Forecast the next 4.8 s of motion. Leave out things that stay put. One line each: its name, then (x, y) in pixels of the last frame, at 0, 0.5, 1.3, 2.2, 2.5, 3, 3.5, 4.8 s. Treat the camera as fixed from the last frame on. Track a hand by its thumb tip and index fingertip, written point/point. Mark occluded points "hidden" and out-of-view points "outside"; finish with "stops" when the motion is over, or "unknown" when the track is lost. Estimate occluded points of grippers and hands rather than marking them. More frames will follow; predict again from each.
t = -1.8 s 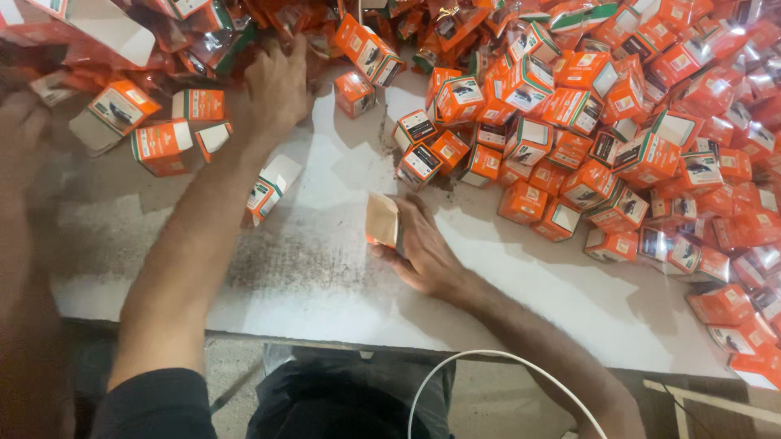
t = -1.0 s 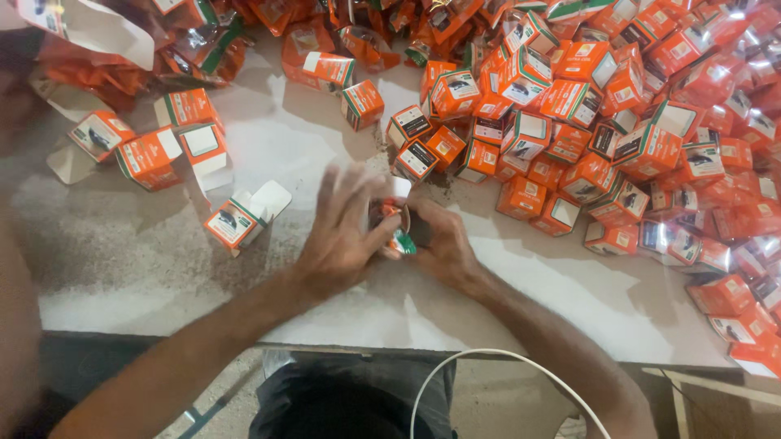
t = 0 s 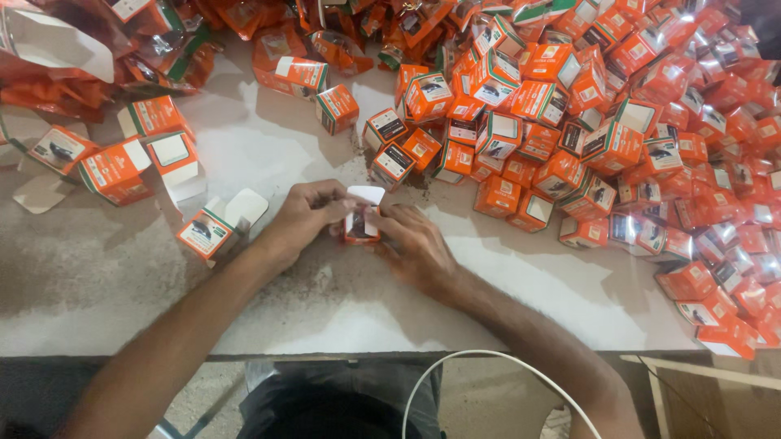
small orange carton: (362, 219) (361, 228) (408, 184) (438, 133) stops
small orange carton: (210, 233) (210, 233) (210, 233) (369, 236) (368, 221) stops
orange and green plastic packet: (339, 51) (339, 51) (339, 51) (349, 52) (356, 40) (369, 224) (369, 224) hidden
left hand: (350, 208)/(356, 207) (364, 244)/(370, 219) (299, 235)/(298, 205) (340, 53)/(353, 37) (352, 49)/(353, 29) (357, 244)/(350, 235) (364, 243)/(366, 220) (356, 225)/(374, 206)
right hand: (370, 248)/(368, 213) (373, 248)/(388, 215) (408, 212)/(428, 176) (359, 263)/(367, 215) (373, 250)/(381, 203) (388, 245)/(380, 202) (373, 247)/(376, 204) (378, 246)/(379, 219)

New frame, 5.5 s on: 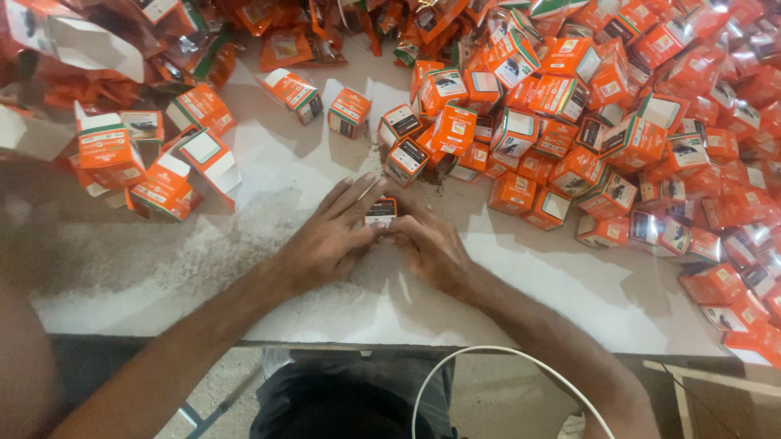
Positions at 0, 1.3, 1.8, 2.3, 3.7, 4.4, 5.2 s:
small orange carton: (381, 213) (522, 99) stops
small orange carton: (209, 159) (380, 218) (373, 220) (378, 208) (379, 219) (376, 223) (526, 257)
small orange carton: (293, 94) (293, 94) (293, 94) (293, 94) (293, 94) (293, 94) (377, 210)
orange and green plastic packet: (286, 48) (297, 43) (267, 41) (379, 229) hidden hidden hidden
left hand: (367, 243)/(378, 230) (296, 62)/(295, 13) (296, 72)/(265, 41) (368, 248)/(371, 212) (366, 215)/(380, 200) (369, 254)/(368, 238) (355, 205)/(379, 184)
right hand: (393, 239)/(393, 228) (375, 246)/(386, 197) (374, 250)/(380, 211) (384, 247)/(386, 209) (380, 243)/(388, 213) (384, 243)/(390, 204) (398, 217)/(372, 202)

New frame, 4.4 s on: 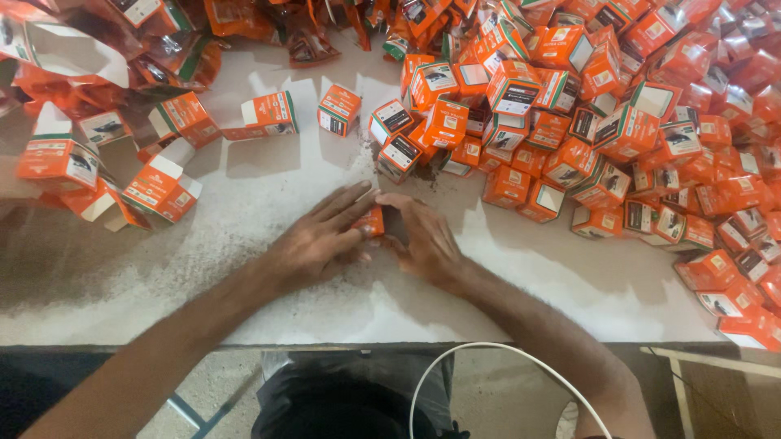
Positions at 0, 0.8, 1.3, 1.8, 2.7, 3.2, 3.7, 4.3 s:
small orange carton: (369, 221) (522, 247) stops
small orange carton: (265, 115) (367, 211) (368, 209) (364, 225) (360, 211) (361, 210) (366, 223) (378, 221)
orange and green plastic packet: (310, 44) (310, 44) (309, 51) (369, 227) (362, 216) hidden hidden hidden
left hand: (363, 252)/(362, 236) (348, 202)/(371, 181) (318, 100)/(314, 70) (352, 243)/(359, 230) (360, 210)/(364, 191) (353, 199)/(359, 201) (363, 245)/(371, 211) (357, 240)/(361, 229)
right hand: (378, 240)/(383, 200) (391, 213)/(365, 199) (370, 239)/(375, 190) (376, 247)/(375, 208) (365, 242)/(382, 193) (372, 240)/(369, 209) (379, 241)/(392, 212) (381, 242)/(382, 199)

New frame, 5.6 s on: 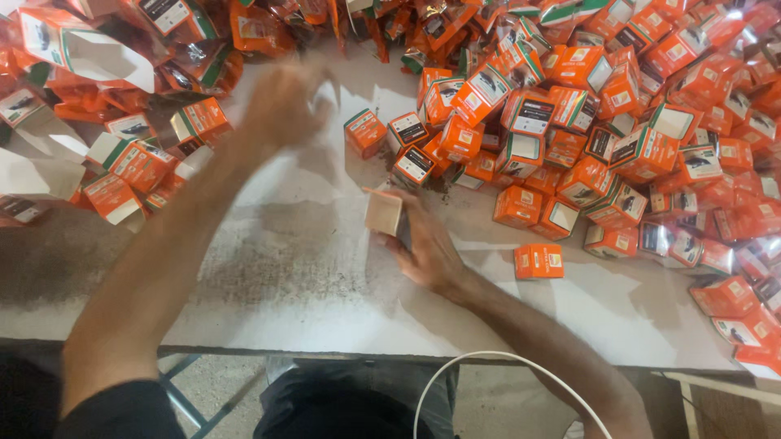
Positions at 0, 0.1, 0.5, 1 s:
small orange carton: (384, 213) (381, 215) (372, 226) (371, 224)
orange and green plastic packet: (262, 30) (263, 26) (318, 127) (375, 236)
left hand: (329, 109)/(336, 78) (309, 76)/(297, 3) (318, 154)/(325, 112) (363, 256)/(374, 228)
right hand: (381, 238)/(391, 190) (379, 240)/(382, 193) (377, 251)/(386, 208) (386, 257)/(380, 219)

